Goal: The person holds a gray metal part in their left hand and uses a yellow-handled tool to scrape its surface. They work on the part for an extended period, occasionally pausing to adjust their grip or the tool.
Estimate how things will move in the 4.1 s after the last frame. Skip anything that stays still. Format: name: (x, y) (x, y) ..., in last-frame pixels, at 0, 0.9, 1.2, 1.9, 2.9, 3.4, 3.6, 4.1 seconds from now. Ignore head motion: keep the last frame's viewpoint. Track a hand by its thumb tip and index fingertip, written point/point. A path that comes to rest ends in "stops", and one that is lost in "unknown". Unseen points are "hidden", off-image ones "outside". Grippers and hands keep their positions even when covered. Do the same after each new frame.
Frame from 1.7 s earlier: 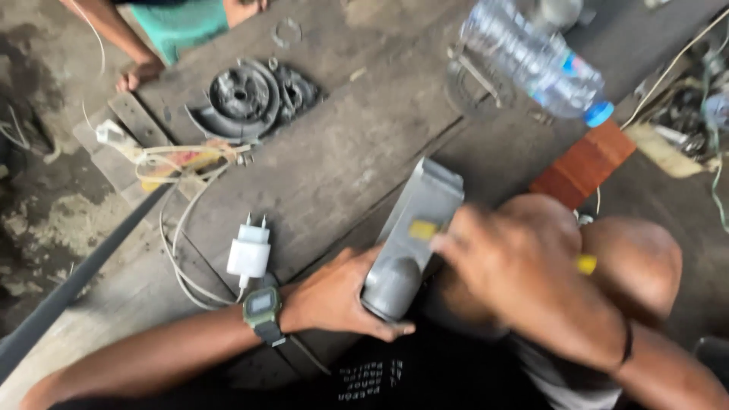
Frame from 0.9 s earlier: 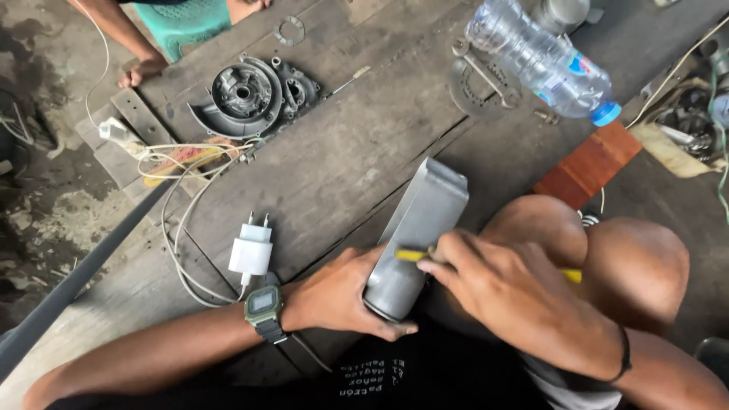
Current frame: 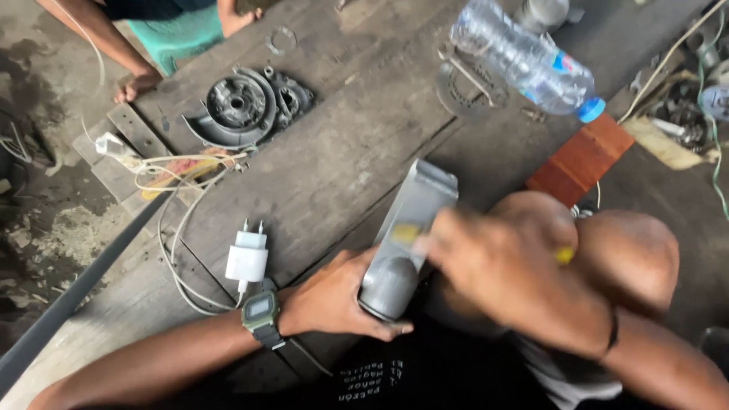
yellow-handled brush: (482, 244) (493, 218) (489, 228) (489, 213) (478, 235) (473, 242) (484, 233) (493, 221)
right hand: (441, 244)/(430, 241) (436, 213)/(464, 213) (440, 223)/(437, 222) (430, 211)/(462, 211) (432, 236)/(428, 235) (434, 249)/(419, 243) (443, 232)/(428, 232) (433, 219)/(465, 216)

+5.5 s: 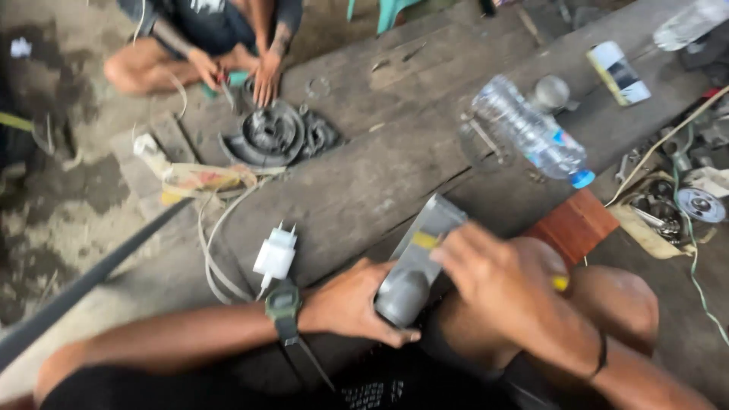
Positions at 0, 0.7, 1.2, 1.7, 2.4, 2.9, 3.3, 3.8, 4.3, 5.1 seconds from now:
yellow-handled brush: (490, 261) (502, 256) (500, 273) (497, 275) (496, 274) (498, 255) (510, 242) (501, 227) (481, 227) (484, 199)
right hand: (453, 266)/(434, 255) (454, 255)/(463, 248) (452, 272)/(461, 269) (451, 274)/(460, 271) (450, 272)/(459, 270) (455, 265)/(448, 260) (459, 240)/(470, 239) (461, 251)/(451, 251) (452, 248)/(465, 238) (442, 241)/(464, 220)

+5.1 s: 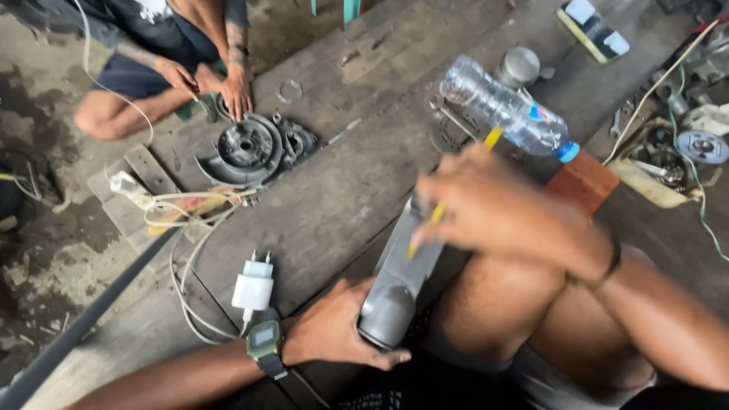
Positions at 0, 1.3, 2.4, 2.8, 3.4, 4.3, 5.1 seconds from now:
yellow-handled brush: (454, 191) (449, 200) (542, 165) (469, 197) (466, 193) (454, 230) (452, 226)
right hand: (418, 241)/(438, 216) (412, 252)/(433, 223) (478, 196)/(615, 60) (431, 241)/(449, 221) (431, 234)/(451, 215) (422, 281)/(441, 257) (417, 278)/(438, 252)

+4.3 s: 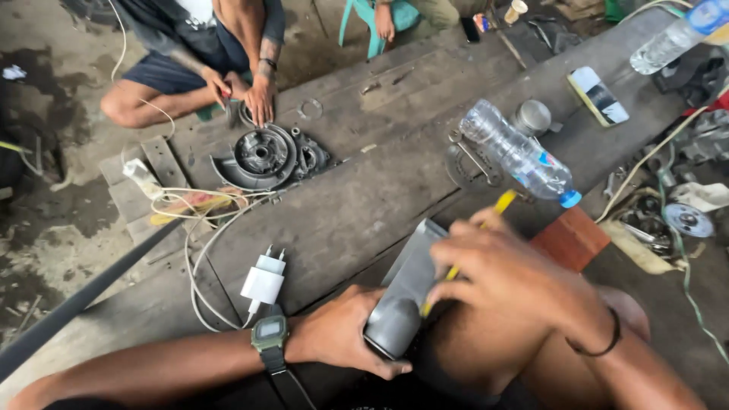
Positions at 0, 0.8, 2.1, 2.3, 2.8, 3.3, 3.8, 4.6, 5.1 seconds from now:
yellow-handled brush: (468, 254) (467, 249) (489, 237) (503, 215) (495, 217) (516, 225) (492, 313) (541, 280) (506, 283)
left hand: (397, 370)/(397, 323) (397, 369)/(401, 315) (396, 374)/(401, 317) (397, 375)/(399, 327) (396, 373)/(400, 317) (397, 367)/(401, 317) (399, 373)/(404, 323) (381, 373)/(412, 265) (344, 338)/(396, 278)
right hand: (431, 299)/(452, 278) (427, 295)/(451, 273) (439, 281)/(468, 263) (456, 257)/(481, 247) (449, 261)/(475, 231) (460, 243)/(480, 224) (457, 315)/(449, 301) (497, 273)/(504, 267) (465, 282)/(455, 238)

